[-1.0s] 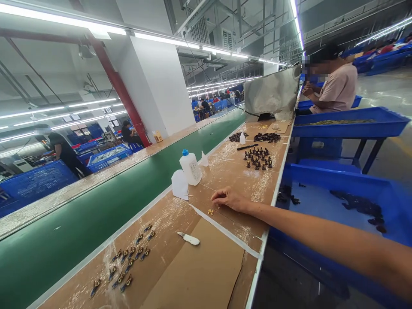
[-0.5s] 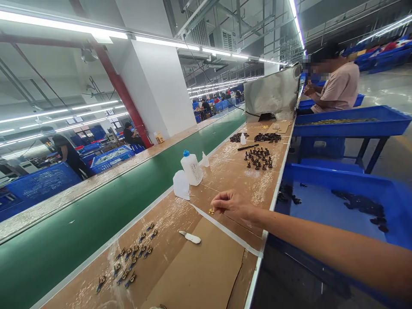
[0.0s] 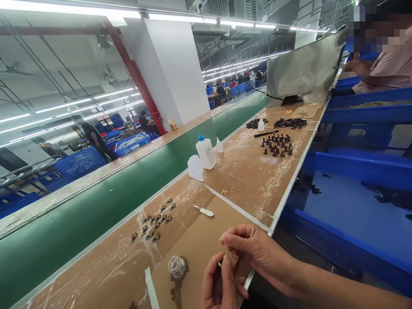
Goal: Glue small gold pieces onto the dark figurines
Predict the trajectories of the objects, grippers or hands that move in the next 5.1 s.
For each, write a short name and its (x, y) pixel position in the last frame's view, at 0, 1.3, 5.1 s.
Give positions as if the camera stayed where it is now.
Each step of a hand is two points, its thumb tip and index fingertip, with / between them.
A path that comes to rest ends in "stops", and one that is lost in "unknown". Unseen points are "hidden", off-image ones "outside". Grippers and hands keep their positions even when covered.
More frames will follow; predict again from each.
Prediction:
right hand: (224, 237)/(231, 249) (231, 262)/(229, 262) (173, 257)/(175, 262)

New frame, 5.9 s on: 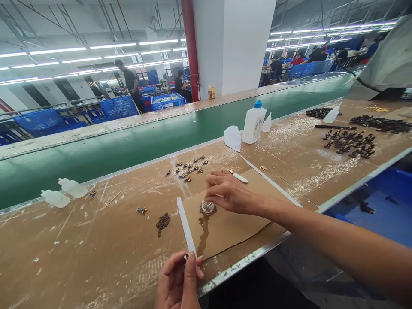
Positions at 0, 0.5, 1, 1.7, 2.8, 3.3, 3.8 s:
small gold piece: hidden hidden (229, 219) (225, 237) (228, 241) (236, 214) (238, 219)
dark figurine with gold trim: (185, 258) (190, 248) (220, 240) (220, 247) (224, 249) (223, 244) hidden
left hand: (195, 253)/(186, 252) (199, 250)/(186, 245) (216, 242)/(214, 236) (215, 251)/(213, 243) (220, 256)/(215, 247) (222, 250)/(217, 244) unknown
right hand: (207, 195)/(209, 201) (211, 200)/(214, 206) (230, 219)/(231, 225) (229, 233)/(226, 239) (230, 238)/(230, 245) (238, 210)/(243, 224) (242, 215)/(240, 229)

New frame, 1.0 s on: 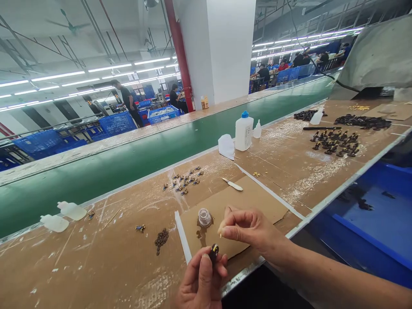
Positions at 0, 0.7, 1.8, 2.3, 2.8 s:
small gold piece: (221, 231) (219, 250) (222, 253) (228, 226) (230, 230)
dark figurine with gold trim: (214, 253) (214, 261) (219, 262) (217, 258) hidden
left hand: (209, 256)/(209, 250) (209, 265)/(209, 257) (215, 270)/(211, 261) (216, 264)/(213, 257) unknown
right hand: (221, 232)/(224, 237) (222, 246)/(220, 252) (223, 251)/(224, 258) (229, 222)/(235, 235) (233, 227)/(233, 241)

